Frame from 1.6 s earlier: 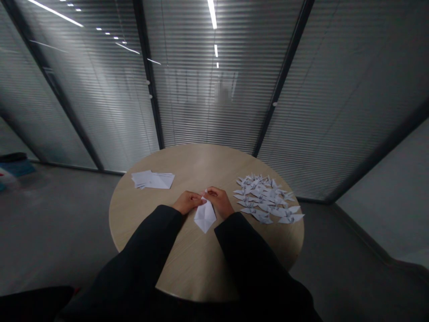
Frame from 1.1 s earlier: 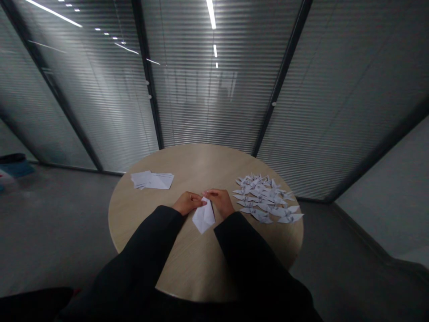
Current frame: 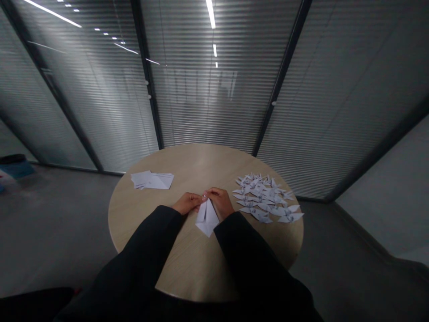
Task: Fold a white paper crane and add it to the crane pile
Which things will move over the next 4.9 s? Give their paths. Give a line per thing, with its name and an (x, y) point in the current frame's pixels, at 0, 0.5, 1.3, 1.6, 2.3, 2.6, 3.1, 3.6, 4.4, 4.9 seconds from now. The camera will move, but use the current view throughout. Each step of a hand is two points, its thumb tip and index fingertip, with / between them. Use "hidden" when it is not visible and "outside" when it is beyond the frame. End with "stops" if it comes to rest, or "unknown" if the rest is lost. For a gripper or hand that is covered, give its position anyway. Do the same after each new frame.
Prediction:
partly folded white origami paper: (207, 217) (205, 218) (205, 219) (204, 215) (202, 204) (204, 203) (203, 201) (204, 198) stops
left hand: (208, 199)/(206, 206) (208, 200)/(201, 208) (208, 199)/(204, 206) (208, 201)/(201, 209) (203, 191)/(199, 200) stops

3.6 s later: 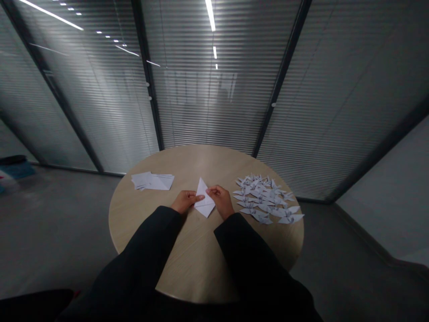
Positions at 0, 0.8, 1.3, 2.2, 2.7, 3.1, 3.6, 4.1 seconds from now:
partly folded white origami paper: (204, 199) (204, 199) (204, 197) (206, 195) (207, 198) (208, 201) (208, 203) (210, 206)

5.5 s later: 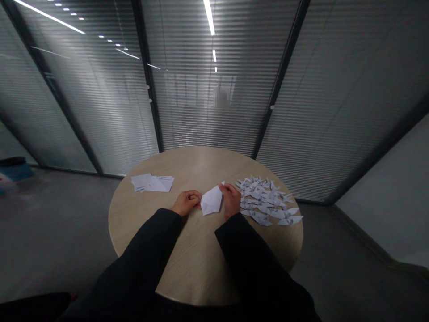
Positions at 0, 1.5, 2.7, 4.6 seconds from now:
partly folded white origami paper: (211, 200) (204, 206) (207, 198) (207, 195)
left hand: (203, 199)/(202, 199) (207, 199)/(206, 201) (206, 205)/(208, 189) (205, 203)/(200, 192)
right hand: (220, 184)/(220, 188) (212, 187)/(209, 190) (222, 184)/(216, 188) (218, 184)/(216, 187)

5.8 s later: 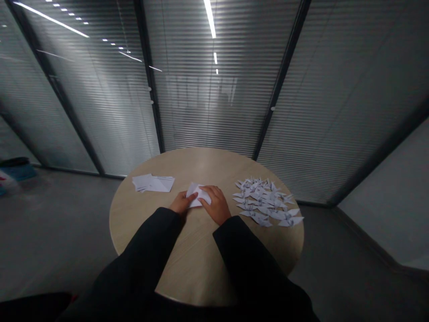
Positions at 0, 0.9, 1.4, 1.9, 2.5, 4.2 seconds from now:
partly folded white origami paper: (196, 195) (194, 188) (194, 186) (197, 187) (199, 186) (202, 189)
left hand: (199, 195)/(198, 198) (192, 189)/(192, 183) (192, 189)/(194, 184) (193, 189)/(197, 186) (203, 195)/(202, 193) (200, 192)/(198, 187)
right hand: (199, 198)/(198, 188) (201, 201)/(196, 201) (194, 204)/(193, 205) (201, 195)/(202, 197) (204, 193)/(208, 194) (201, 196)/(205, 189)

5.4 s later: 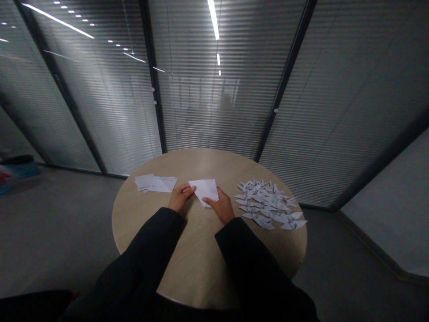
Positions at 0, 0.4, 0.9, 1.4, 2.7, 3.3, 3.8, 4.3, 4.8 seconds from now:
left hand: (198, 187)/(196, 187) (194, 185)/(194, 188) (193, 184)/(192, 190) (191, 181)/(191, 189) (196, 184)/(197, 192) (196, 187)/(197, 193) (203, 191)/(201, 197) (205, 193)/(205, 197) (205, 193)/(201, 202)

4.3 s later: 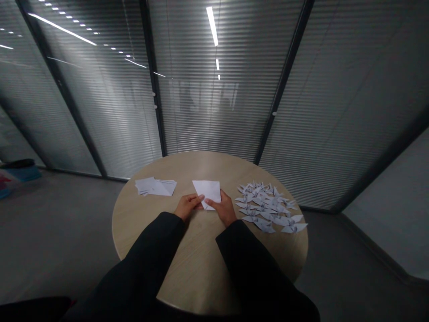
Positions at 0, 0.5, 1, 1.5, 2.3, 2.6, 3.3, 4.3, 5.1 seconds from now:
partly folded white origami paper: (208, 193) (209, 194) (210, 192) (209, 193) (211, 192) (209, 194) (202, 201) (197, 204) (196, 204)
left hand: (205, 196)/(206, 200) (205, 196)/(201, 205) (205, 199)/(203, 205) (204, 197)/(201, 205) (202, 198)/(199, 207) (200, 194)/(200, 199) (198, 191)/(200, 195) (195, 189)/(196, 196) (198, 191)/(195, 189)
right hand: (206, 200)/(208, 192) (204, 200)/(205, 194) (206, 199)/(207, 197) (205, 199)/(205, 197) (206, 198)/(206, 197) (204, 201)/(204, 197) (209, 195)/(206, 187) (207, 201)/(198, 194) (204, 202)/(199, 192)

